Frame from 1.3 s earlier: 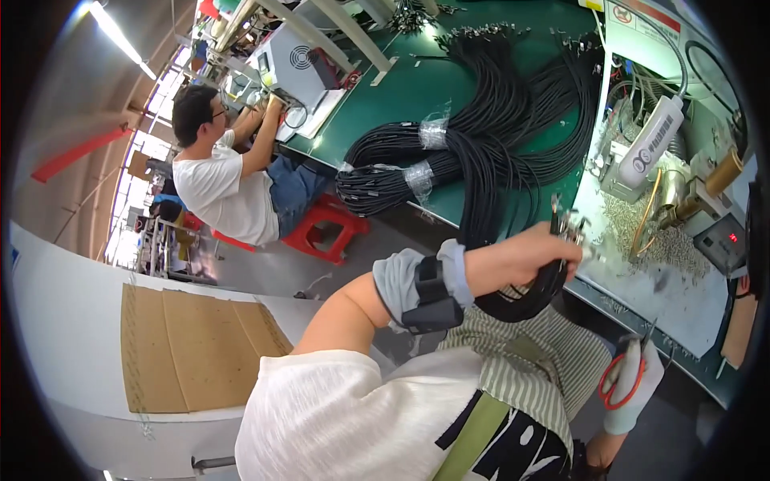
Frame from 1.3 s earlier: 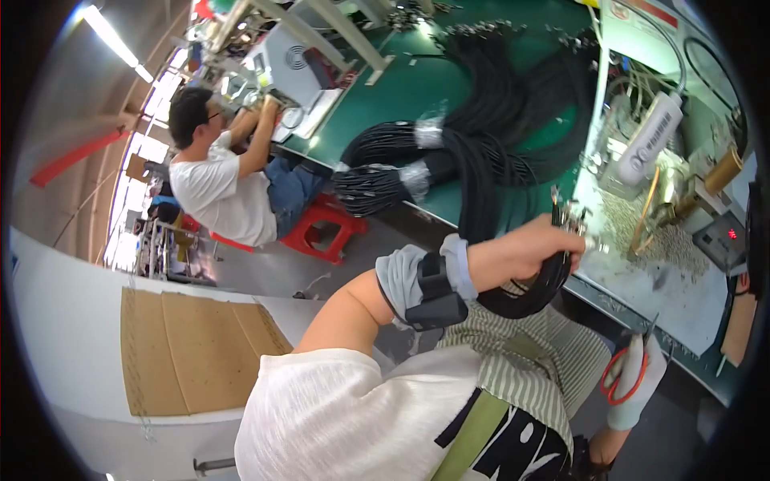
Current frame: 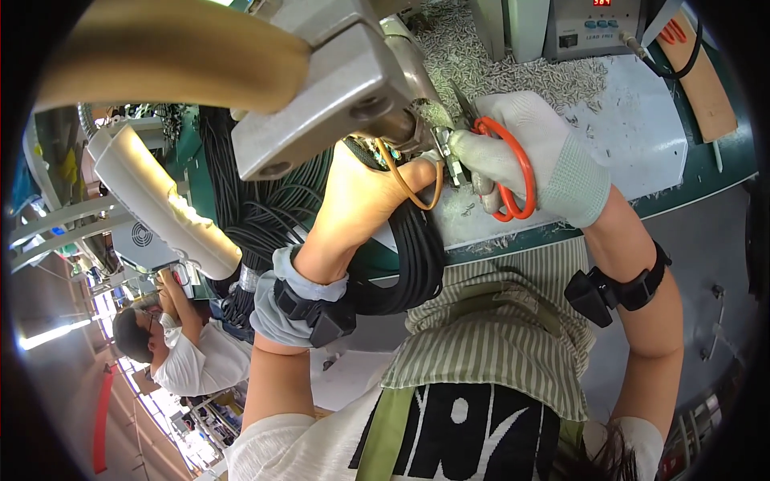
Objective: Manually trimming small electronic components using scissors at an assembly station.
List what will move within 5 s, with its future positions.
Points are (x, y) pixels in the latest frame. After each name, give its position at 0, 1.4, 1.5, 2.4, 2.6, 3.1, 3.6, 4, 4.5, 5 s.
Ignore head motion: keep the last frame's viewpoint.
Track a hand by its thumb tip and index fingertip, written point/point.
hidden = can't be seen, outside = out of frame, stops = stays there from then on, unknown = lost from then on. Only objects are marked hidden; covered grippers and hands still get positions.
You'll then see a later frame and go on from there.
bundle of black cables with metal connectors: (415, 234) (396, 277) (391, 281) (444, 327) (441, 364) (418, 305) (430, 314) (416, 326) (423, 287) (394, 267)
orange-handled scissors: (496, 154) (445, 322) (439, 316) (566, 338) (560, 347) (542, 343) (539, 354) (515, 353) (511, 341) (547, 243)
left hand: (432, 166)/(424, 158) (386, 219)/(404, 200) (380, 225)/(400, 208) (489, 331)/(503, 304) (475, 345)/(498, 333) (470, 328)/(470, 303) (491, 312)/(485, 288) (472, 321)/(474, 299) (471, 301)/(461, 277) (398, 190)/(399, 187)
right hand: (456, 146)/(478, 168) (443, 312)/(455, 300) (428, 302)/(441, 291) (550, 307)/(558, 298) (535, 324)/(535, 339) (510, 335)/(527, 315) (524, 335)/(536, 331) (495, 334)/(507, 329) (507, 313)/(517, 310) (514, 214)/(525, 223)

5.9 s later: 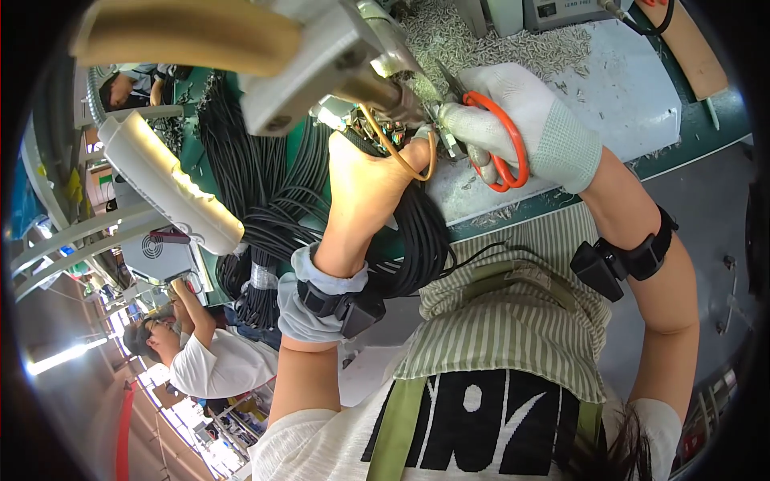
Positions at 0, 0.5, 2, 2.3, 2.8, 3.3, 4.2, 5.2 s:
bundle of black cables with metal connectors: (417, 219) (420, 220) (411, 278) (407, 287) (415, 280) (437, 297) (417, 248) (407, 236)
orange-handled scissors: (486, 129) (491, 126) (462, 307) (453, 314) (455, 315) (552, 288) (526, 304) (521, 298)
left hand: (430, 145)/(416, 124) (432, 143)/(421, 126) (408, 218)/(430, 216) (412, 229)/(426, 232) (419, 225)/(430, 222) (484, 285)/(481, 260) (473, 263)/(459, 241) (457, 252)/(449, 227)
right hand: (445, 118)/(468, 136) (447, 122)/(472, 135) (452, 292)/(442, 281) (445, 292)/(433, 281) (449, 293)/(452, 282) (525, 262)/(537, 278) (529, 275)/(532, 258) (486, 287)/(496, 284)

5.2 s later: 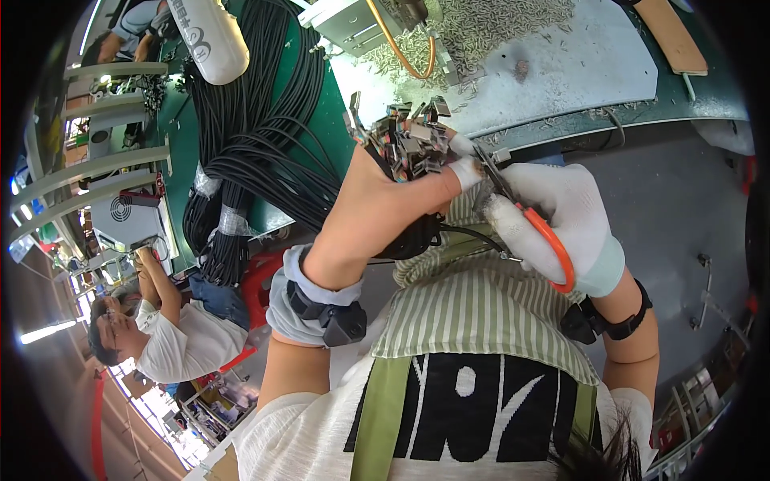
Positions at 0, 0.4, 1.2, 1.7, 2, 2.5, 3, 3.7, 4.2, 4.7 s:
bundle of black cables with metal connectors: (407, 150) (398, 158) (407, 138) (408, 138) (408, 142) (404, 160) (405, 148) (407, 199) (387, 185) (386, 183)
orange-handled scissors: (533, 221) (519, 104) (486, 62) (486, 59) (484, 60) (567, 160) (555, 251) (548, 220) (546, 270) (539, 264)
left hand: (463, 169)/(453, 143) (403, 79)/(404, 75) (422, 69)/(410, 49) (421, 66)/(410, 68) (420, 74)/(412, 63) (450, 179)/(446, 158) (456, 158)/(449, 141) (468, 236)/(462, 177) (462, 205)/(443, 157) (461, 199)/(450, 165)
right hand: (496, 207)/(504, 209) (488, 76)/(509, 83) (447, 54)/(464, 66) (450, 61)/(458, 59) (449, 56)/(466, 67) (528, 133)/(539, 127) (522, 230)/(523, 210) (520, 184)/(523, 227) (523, 251)/(512, 286) (514, 242)/(503, 280)

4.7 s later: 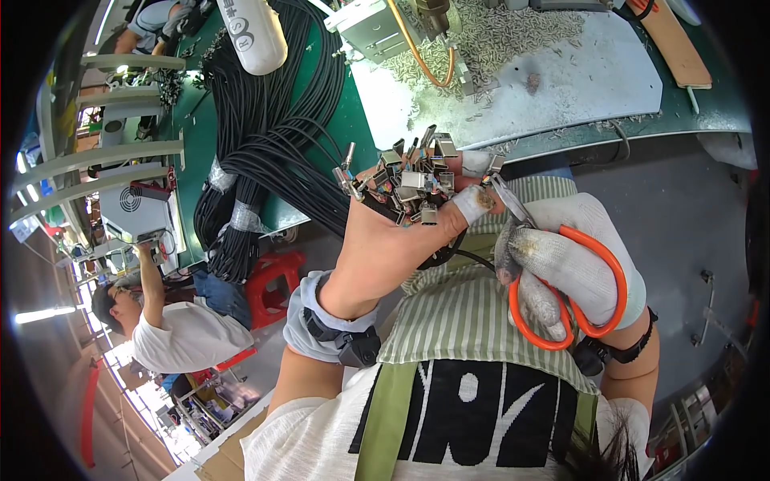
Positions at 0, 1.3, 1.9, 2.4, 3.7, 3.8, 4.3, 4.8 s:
bundle of black cables with metal connectors: (407, 184) (438, 189) (455, 212) (467, 199) (461, 181) (456, 174) (426, 163) (429, 149)
orange-handled scissors: (553, 265) (556, 264) (577, 225) (578, 233) (554, 240) (559, 231) (504, 123) (505, 76)
left hand: (478, 203)/(469, 170) (493, 202)/(487, 172) (498, 231)/(501, 180) (510, 224)/(509, 190) (505, 191)/(492, 175) (498, 184)/(488, 172) (424, 84)/(421, 85) (450, 78)/(438, 67)
right hand: (531, 242)/(518, 281) (554, 232)/(554, 219) (550, 207)/(549, 197) (551, 212)/(553, 191) (537, 231)/(545, 221) (535, 235)/(543, 225) (485, 94)/(502, 105) (473, 64)/(493, 76)

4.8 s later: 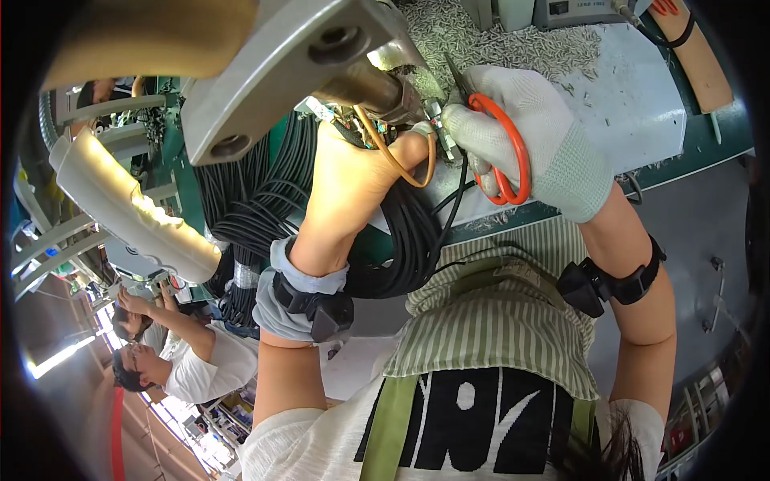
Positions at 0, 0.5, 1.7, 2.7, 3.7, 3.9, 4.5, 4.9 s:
bundle of black cables with metal connectors: (409, 222) (408, 226) (398, 239) (417, 265) (424, 236) (405, 264) (406, 220) (409, 219)
orange-handled scissors: (490, 135) (489, 132) (607, 221) (520, 317) (530, 293) (508, 364) (492, 141) (490, 135)
left hand: (426, 136)/(412, 120) (425, 145)/(414, 124) (443, 262)/(446, 240) (474, 266)/(463, 245) (475, 251)/(463, 226) (424, 204)/(421, 186) (413, 136)/(410, 126) (418, 139)/(413, 128)
right hand: (449, 128)/(475, 130) (447, 120)/(468, 136) (584, 196)/(596, 190) (531, 283)/(538, 265) (504, 285)/(509, 276) (492, 286)/(498, 270) (451, 113)/(481, 131) (452, 121)/(478, 132)

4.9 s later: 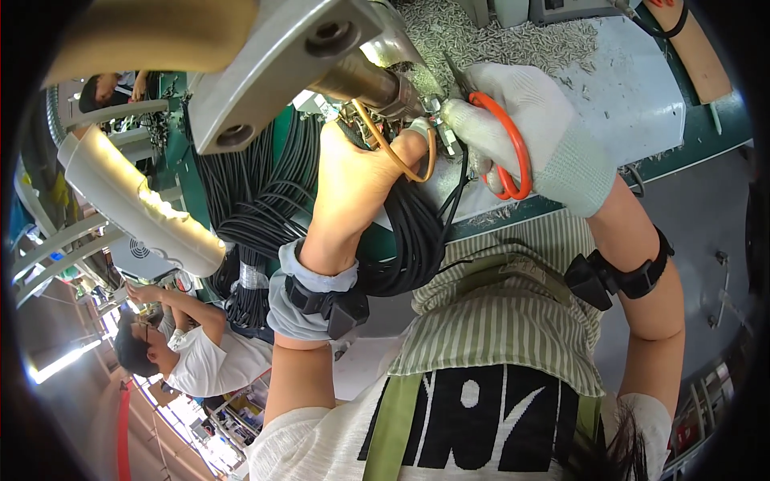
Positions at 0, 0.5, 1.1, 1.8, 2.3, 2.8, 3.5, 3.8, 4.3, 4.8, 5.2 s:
bundle of black cables with metal connectors: (414, 219) (415, 220) (415, 219) (415, 219) (416, 219) (417, 222) (416, 214) (403, 260) (429, 253) (422, 257) (412, 265)
orange-handled scissors: (493, 132) (498, 167) (490, 162) (498, 122) (494, 122) (492, 120) (496, 129) (598, 236) (520, 274) (557, 299) (544, 255)
left hand: (422, 138)/(416, 128) (428, 133)/(418, 126) (426, 134)/(418, 127) (423, 133)/(414, 126) (422, 129)/(418, 117) (421, 135)/(415, 124) (414, 140)/(417, 130) (399, 198)/(396, 182) (483, 273)/(463, 214) (480, 277)/(473, 234) (467, 261)/(453, 235)
right hand: (454, 119)/(481, 130) (511, 140)/(497, 110) (517, 139)/(500, 108) (451, 108)/(472, 124) (447, 116)/(463, 115) (450, 118)/(468, 134) (463, 125)/(484, 118) (569, 230)/(592, 229) (484, 280)/(512, 268) (537, 259)/(548, 247) (520, 251)/(526, 225)

